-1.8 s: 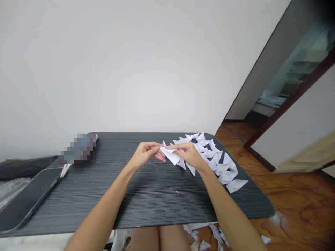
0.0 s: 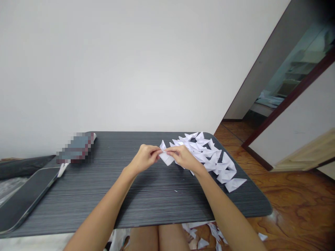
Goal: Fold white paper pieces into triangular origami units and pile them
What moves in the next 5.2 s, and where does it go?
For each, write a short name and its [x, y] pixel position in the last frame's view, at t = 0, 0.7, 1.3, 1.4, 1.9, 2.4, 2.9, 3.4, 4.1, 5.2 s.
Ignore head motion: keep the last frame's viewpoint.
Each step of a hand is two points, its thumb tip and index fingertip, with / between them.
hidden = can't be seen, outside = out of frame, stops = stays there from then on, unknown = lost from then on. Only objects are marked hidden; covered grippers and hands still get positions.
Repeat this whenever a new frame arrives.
white folded paper piece: [166, 158] [166, 152] [164, 154] [163, 154] [160, 156] [155, 170] [155, 175] [153, 173] stops
left hand: [163, 152]/[163, 159] [161, 145]/[163, 143] [163, 146]/[162, 145] [163, 147]/[163, 145] [163, 147]/[163, 146] [151, 161]/[154, 161] [152, 183]/[155, 175] [148, 183]/[152, 178] [147, 180]/[151, 180] [144, 179]/[147, 178]
right hand: [167, 153]/[162, 154] [165, 148]/[166, 146] [164, 148]/[165, 147] [164, 149]/[165, 148] [164, 149]/[164, 150] [158, 162]/[157, 160] [155, 179]/[151, 174] [158, 178]/[152, 179] [159, 175]/[153, 178] [162, 175]/[160, 177]

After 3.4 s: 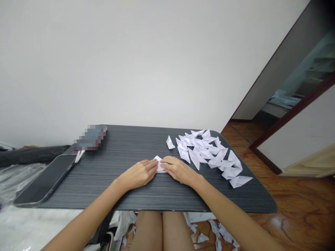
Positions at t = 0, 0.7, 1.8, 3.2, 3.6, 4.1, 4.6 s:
left hand: [156, 173]/[159, 169] [154, 170]/[158, 171] [151, 169]/[154, 168] [157, 163]/[157, 157] [153, 161]/[153, 163] [153, 167]/[154, 170] [152, 165]/[154, 162]
right hand: [165, 169]/[159, 170] [165, 167]/[160, 168] [169, 166]/[166, 168] [163, 163]/[163, 157] [166, 160]/[164, 161] [168, 165]/[166, 167] [170, 164]/[166, 164]

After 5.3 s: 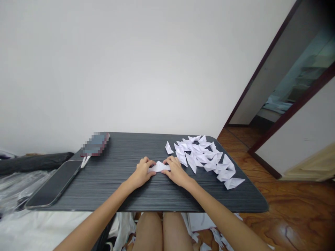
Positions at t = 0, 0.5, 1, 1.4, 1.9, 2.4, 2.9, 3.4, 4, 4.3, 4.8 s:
white folded paper piece: [159, 167] [162, 148] [167, 142] [170, 145] [168, 148] [172, 151] [172, 149] [170, 150] [169, 142] stops
left hand: [155, 172]/[156, 166] [155, 149]/[157, 148] [161, 141]/[162, 144] [161, 144]/[160, 144] [161, 145]/[160, 145] [163, 147]/[164, 146] [163, 148]/[163, 146] [162, 147]/[162, 146] [162, 146]/[162, 146] [161, 146]/[159, 145] [162, 147]/[160, 143]
right hand: [162, 172]/[163, 165] [167, 151]/[166, 152] [175, 145]/[173, 145] [181, 144]/[180, 131] [180, 147]/[176, 143] [180, 148]/[177, 147] [179, 146]/[177, 146] [180, 147]/[177, 145] stops

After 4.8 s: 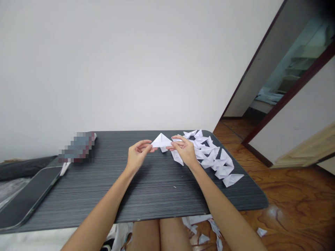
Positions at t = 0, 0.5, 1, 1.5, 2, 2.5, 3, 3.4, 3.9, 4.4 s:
white folded paper piece: [161, 142] [162, 146] [163, 144] [162, 148] [161, 152] [161, 151] [159, 149] [158, 150] [164, 159] [160, 157]
left hand: [153, 146]/[152, 142] [156, 150]/[152, 153] [158, 150]/[157, 147] [160, 154]/[160, 140] [162, 154]/[161, 143] [157, 152]/[161, 144] [158, 151]/[158, 146] [162, 154]/[160, 145] [168, 161]/[166, 148] [157, 156]/[159, 150]
right hand: [171, 143]/[172, 141] [171, 146]/[173, 149] [167, 145]/[168, 148] [162, 150]/[164, 154] [162, 152]/[158, 149] [163, 150]/[160, 143] [163, 151]/[160, 144] [162, 152]/[162, 150] [165, 148]/[164, 152] [162, 152]/[159, 150]

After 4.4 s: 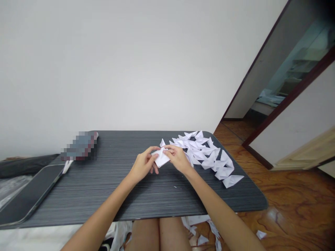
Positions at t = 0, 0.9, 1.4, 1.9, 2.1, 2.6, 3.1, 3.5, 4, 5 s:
white folded paper piece: [161, 157] [149, 176] [149, 176] [150, 175] [151, 175] [151, 175] [149, 175] [149, 175] [149, 176] [153, 176]
left hand: [158, 156]/[160, 150] [145, 180]/[149, 178] [142, 176]/[145, 178] [141, 173]/[141, 177] [142, 173]/[141, 176] [142, 173]/[145, 173] [138, 171]/[144, 171] [142, 172]/[145, 171] [141, 173]/[145, 172] [148, 182]/[152, 181]
right hand: [163, 152]/[161, 150] [157, 181]/[151, 179] [155, 174]/[155, 177] [156, 171]/[158, 173] [156, 172]/[158, 173] [157, 172]/[151, 171] [160, 177]/[150, 178] [167, 182]/[151, 176] [156, 175]/[156, 168] [158, 180]/[155, 182]

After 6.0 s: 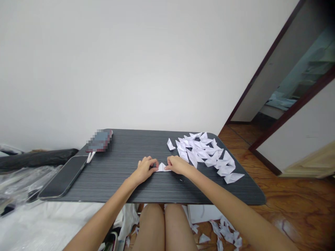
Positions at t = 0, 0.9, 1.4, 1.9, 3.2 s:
white folded paper piece: [162, 167] [163, 167] [165, 165] [165, 152] [167, 136]
left hand: [157, 168]/[158, 169] [161, 167]/[161, 168] [164, 167]/[165, 165] [165, 152]/[168, 151] [168, 139]/[164, 135]
right hand: [166, 169]/[168, 168] [166, 166]/[167, 166] [165, 166]/[166, 163] [164, 151]/[161, 148] [168, 139]/[168, 132]

